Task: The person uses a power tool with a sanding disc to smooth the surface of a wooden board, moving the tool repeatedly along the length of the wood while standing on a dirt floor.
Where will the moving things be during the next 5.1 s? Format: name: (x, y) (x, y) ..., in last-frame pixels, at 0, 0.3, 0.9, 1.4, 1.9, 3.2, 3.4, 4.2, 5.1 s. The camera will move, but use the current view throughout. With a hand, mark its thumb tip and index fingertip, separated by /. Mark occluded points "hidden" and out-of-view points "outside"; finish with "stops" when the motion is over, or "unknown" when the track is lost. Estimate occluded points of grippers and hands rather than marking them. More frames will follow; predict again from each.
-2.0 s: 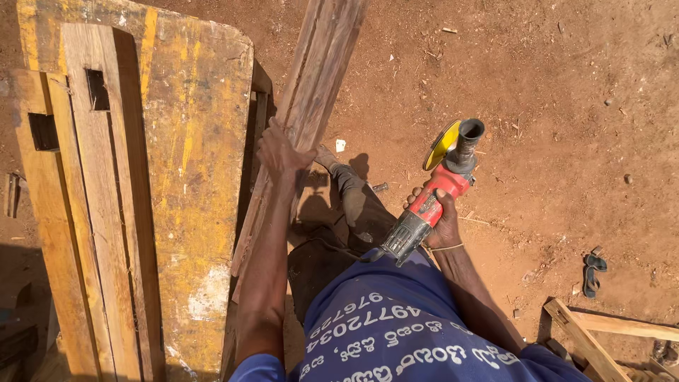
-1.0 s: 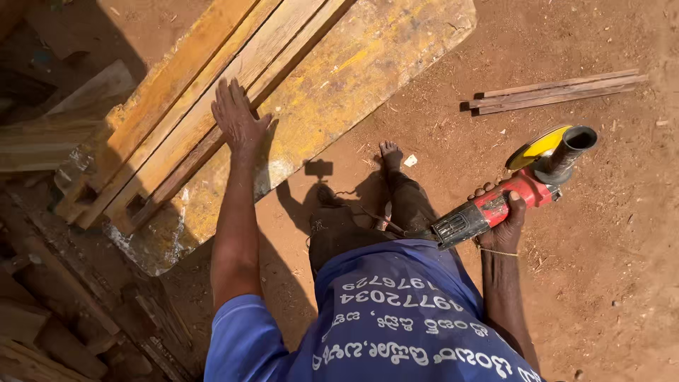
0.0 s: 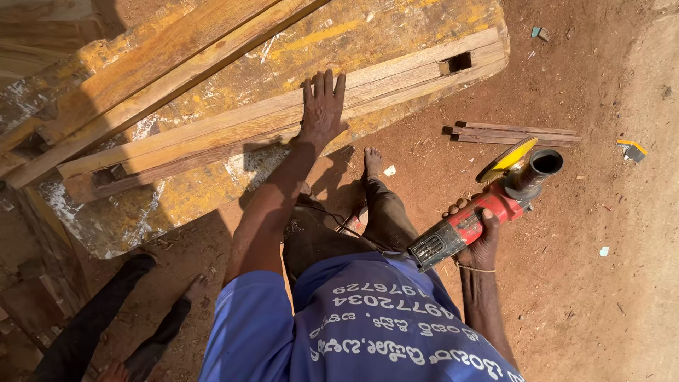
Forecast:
red angle grinder with yellow sanding disc: (493, 207) (485, 213) (503, 175) (503, 191) (482, 214) (535, 134) (521, 122) (379, 193) (292, 253)
pale wooden board with square notches: (292, 115) (269, 104) outside (125, 165) (236, 189) (317, 192) (330, 204) stops
left hand: (348, 128)/(337, 75) (340, 112)/(343, 62) outside (82, 158)/(73, 140) (201, 215)/(210, 199) (357, 177)/(343, 144) (478, 207)/(438, 166) (430, 227)/(418, 214) (350, 266)/(342, 258)
right hand: (485, 213)/(472, 200) (477, 220)/(463, 206) (500, 179)/(486, 163) (495, 196)/(475, 179) (476, 224)/(464, 202) (519, 136)/(516, 132) (506, 129)/(506, 125) (374, 215)/(373, 187) (294, 269)/(291, 245)

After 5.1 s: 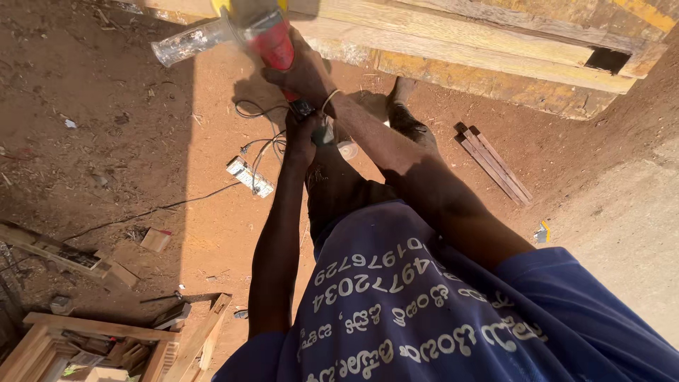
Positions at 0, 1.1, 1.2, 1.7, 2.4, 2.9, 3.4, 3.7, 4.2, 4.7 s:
red angle grinder with yellow sanding disc: (274, 48) (232, 55) (276, 59) (342, 44) (344, 59) (176, 22) (259, 51) (196, 44) (452, 102) (616, 119)
left hand: (318, 114)/(313, 101) (288, 108)/(287, 103) (313, 121)/(310, 114) (346, 122)/(340, 103) (353, 135)/(344, 116) (222, 82)/(224, 73) (281, 120)/(279, 105) (247, 113)/(244, 96) (436, 165)/(435, 151) (569, 168)/(560, 157)
right hand: (269, 67)/(281, 37) (218, 78)/(221, 48) (257, 81)/(265, 55) (315, 60)/(325, 52) (307, 74)/(315, 68) (174, 47)/(184, 27) (234, 69)/(247, 51) (187, 70)/(205, 37) (436, 114)/(451, 98) (603, 118)/(605, 117)

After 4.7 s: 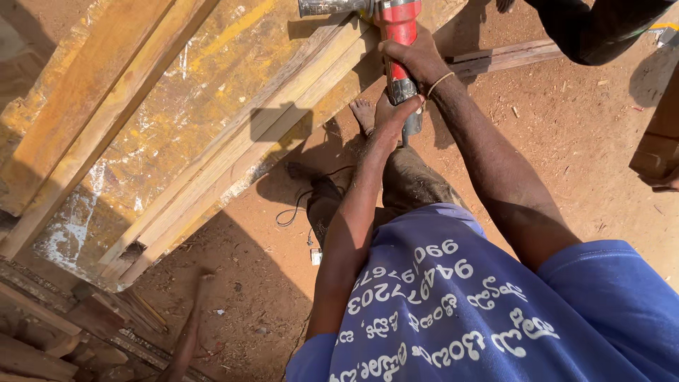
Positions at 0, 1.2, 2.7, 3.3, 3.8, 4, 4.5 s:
red angle grinder with yellow sanding disc: (399, 28) (227, 208) (225, 215) (142, 337) (166, 317) (197, 284) (295, 172)
left hand: (420, 98)/(412, 90) (282, 229)/(272, 221) (271, 247)/(265, 228) (183, 338)/(184, 330) (214, 320)/(209, 314) (245, 293)/(246, 288) (339, 211)/(335, 199)
right hand: (382, 47)/(390, 36) (219, 235)/(212, 210) (206, 239)/(215, 227) (156, 345)/(148, 328) (174, 332)/(163, 317) (202, 301)/(191, 283) (286, 195)/(289, 176)

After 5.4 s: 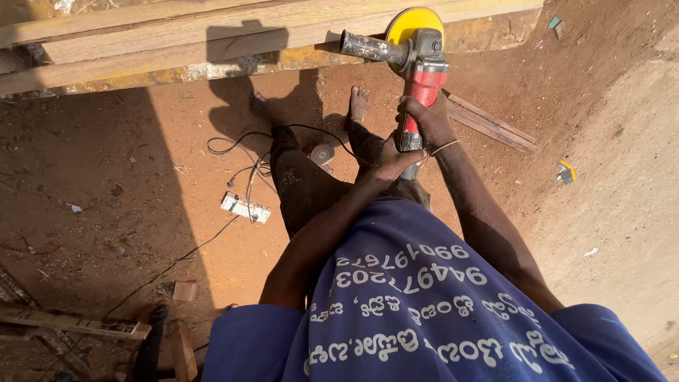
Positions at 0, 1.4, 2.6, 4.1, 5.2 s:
red angle grinder with yellow sanding disc: (424, 88) (419, 84) (406, 41) (313, 108) (382, 143)
pale wooden board with square notches: (260, 35) (260, 35) (260, 35) (260, 35) (310, 8)
left hand: (425, 154)/(417, 137) (423, 151)/(420, 135) (350, 46)/(345, 34) (320, 181)/(292, 162) (94, 37)/(82, 21)
right hand: (405, 103)/(407, 94) (400, 99)/(404, 92) (423, 30)/(402, 29) (298, 122)/(290, 120) (373, 148)/(357, 145)

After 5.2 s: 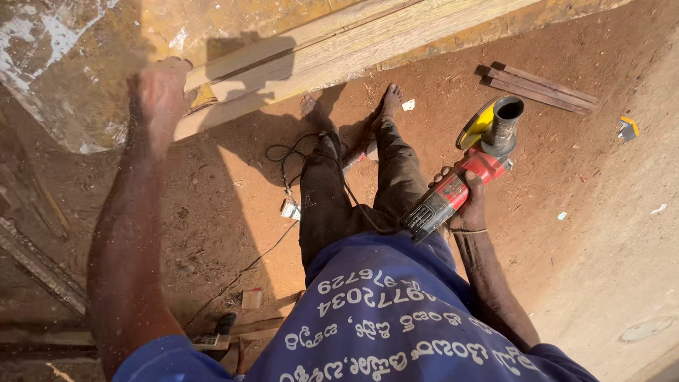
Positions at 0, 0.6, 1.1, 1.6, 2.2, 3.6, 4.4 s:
red angle grinder with yellow sanding disc: (477, 170) (504, 221) (495, 215) (534, 187) (525, 133) (580, 60) (577, 55)
pale wooden board with square notches: (377, 34) (605, 82) (663, 72) stops
orange-yellow wooden board with square notches: hidden outside outside outside outside (385, 18) (385, 18)
left hand: (193, 89)/(182, 76) (496, 101)/(493, 82) (430, 89)/(435, 79) outside outside (550, 127)/(544, 109) (542, 123)/(534, 110)
right hand: (470, 176)/(448, 171) (501, 220)/(487, 210) (496, 216)/(483, 206) (534, 189)/(515, 175) (521, 133)/(498, 124) (572, 66)/(576, 59) (565, 62)/(565, 54)

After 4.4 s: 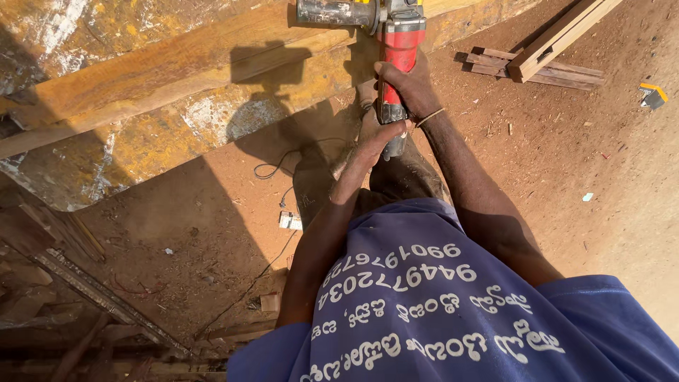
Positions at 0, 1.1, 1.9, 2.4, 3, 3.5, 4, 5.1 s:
red angle grinder with yellow sanding disc: (400, 51) (280, 108) (344, 86) (254, 137) (274, 86) (251, 132) (182, 166) (209, 168)
left hand: (406, 123)/(399, 110) (322, 157)/(311, 139) (370, 143)/(360, 124) (313, 162)/(308, 151) (322, 141)/(309, 120) (304, 164)/(307, 154) (234, 189)/(228, 180) (262, 192)/(255, 180)
right hand: (376, 71)/(385, 57) (268, 132)/(268, 107) (328, 104)/(332, 93) (252, 165)/(243, 140) (265, 115)/(265, 105) (241, 163)/(245, 151) (172, 185)/(175, 173) (208, 195)/(206, 182)

